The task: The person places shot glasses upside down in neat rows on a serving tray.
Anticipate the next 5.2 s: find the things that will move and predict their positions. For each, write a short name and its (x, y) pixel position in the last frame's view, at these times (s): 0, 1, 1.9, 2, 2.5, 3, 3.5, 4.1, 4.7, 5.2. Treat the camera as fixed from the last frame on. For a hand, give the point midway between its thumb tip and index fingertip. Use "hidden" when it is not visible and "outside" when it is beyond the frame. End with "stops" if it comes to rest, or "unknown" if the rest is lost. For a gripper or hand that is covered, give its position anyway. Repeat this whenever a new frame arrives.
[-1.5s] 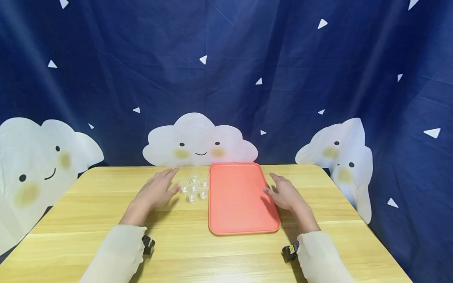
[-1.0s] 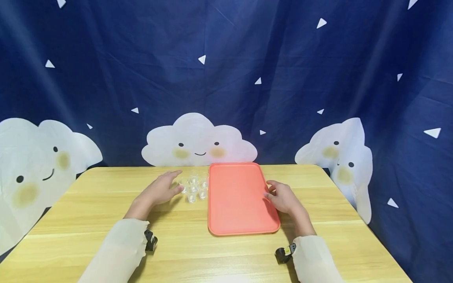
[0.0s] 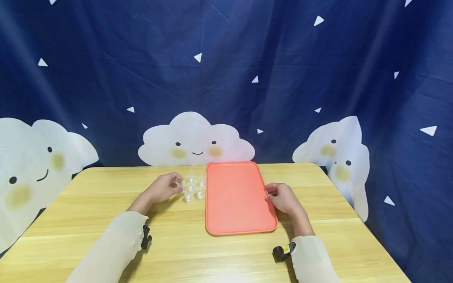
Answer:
clear shot glass: (179, 185) (175, 182) (176, 162) (178, 159) (194, 154) (211, 155) (228, 160) (244, 169) (245, 174) (246, 175)
left hand: (181, 186) (179, 185) (179, 166) (181, 163) (196, 159) (213, 160) (230, 165) (245, 173) stops

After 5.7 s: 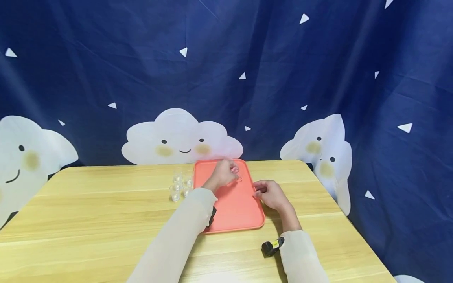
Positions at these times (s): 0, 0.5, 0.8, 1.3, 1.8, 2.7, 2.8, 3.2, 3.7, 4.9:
left hand: (234, 176) (238, 178) (239, 177) (234, 169) (221, 163) (189, 169) (187, 170) (173, 173) (166, 186) (174, 198)

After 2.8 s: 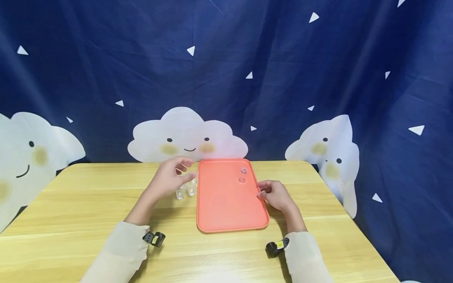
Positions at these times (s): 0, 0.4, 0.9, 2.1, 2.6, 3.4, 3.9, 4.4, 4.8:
clear shot glass: (180, 193) (180, 193) (180, 193) (179, 193) (177, 192) (164, 178) (170, 162) (192, 157) (211, 153)
left hand: (192, 169) (179, 172) (171, 184) (179, 196) (178, 196) (166, 177) (174, 163) (196, 157) (211, 156)

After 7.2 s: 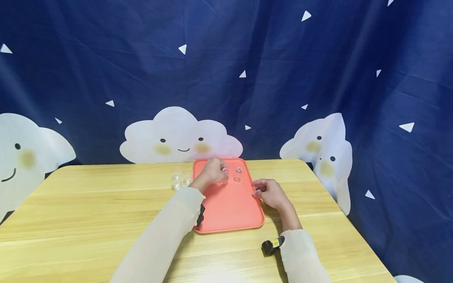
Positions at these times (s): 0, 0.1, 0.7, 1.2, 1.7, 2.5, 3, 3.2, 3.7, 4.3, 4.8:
left hand: (222, 177) (223, 177) (219, 164) (203, 163) (186, 165) (170, 179) (171, 184) stops

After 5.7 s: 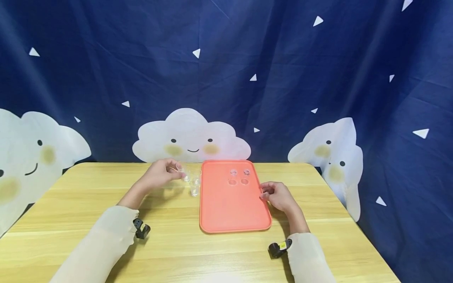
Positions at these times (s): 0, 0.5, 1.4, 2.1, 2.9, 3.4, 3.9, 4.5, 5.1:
clear shot glass: (180, 171) (188, 160) (208, 153) (213, 157) (216, 160) (216, 165) (218, 171) (217, 176) (217, 177)
left hand: (181, 173) (189, 160) (208, 156) (213, 159) (216, 161) (218, 164) (220, 171) (215, 177) (216, 175)

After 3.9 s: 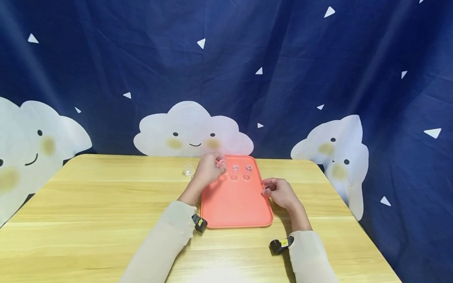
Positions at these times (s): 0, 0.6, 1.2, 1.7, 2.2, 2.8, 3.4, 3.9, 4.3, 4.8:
left hand: (223, 167) (217, 173) (218, 171) (219, 171) (219, 166) (207, 157) (191, 153) (184, 158) (184, 163) (186, 167)

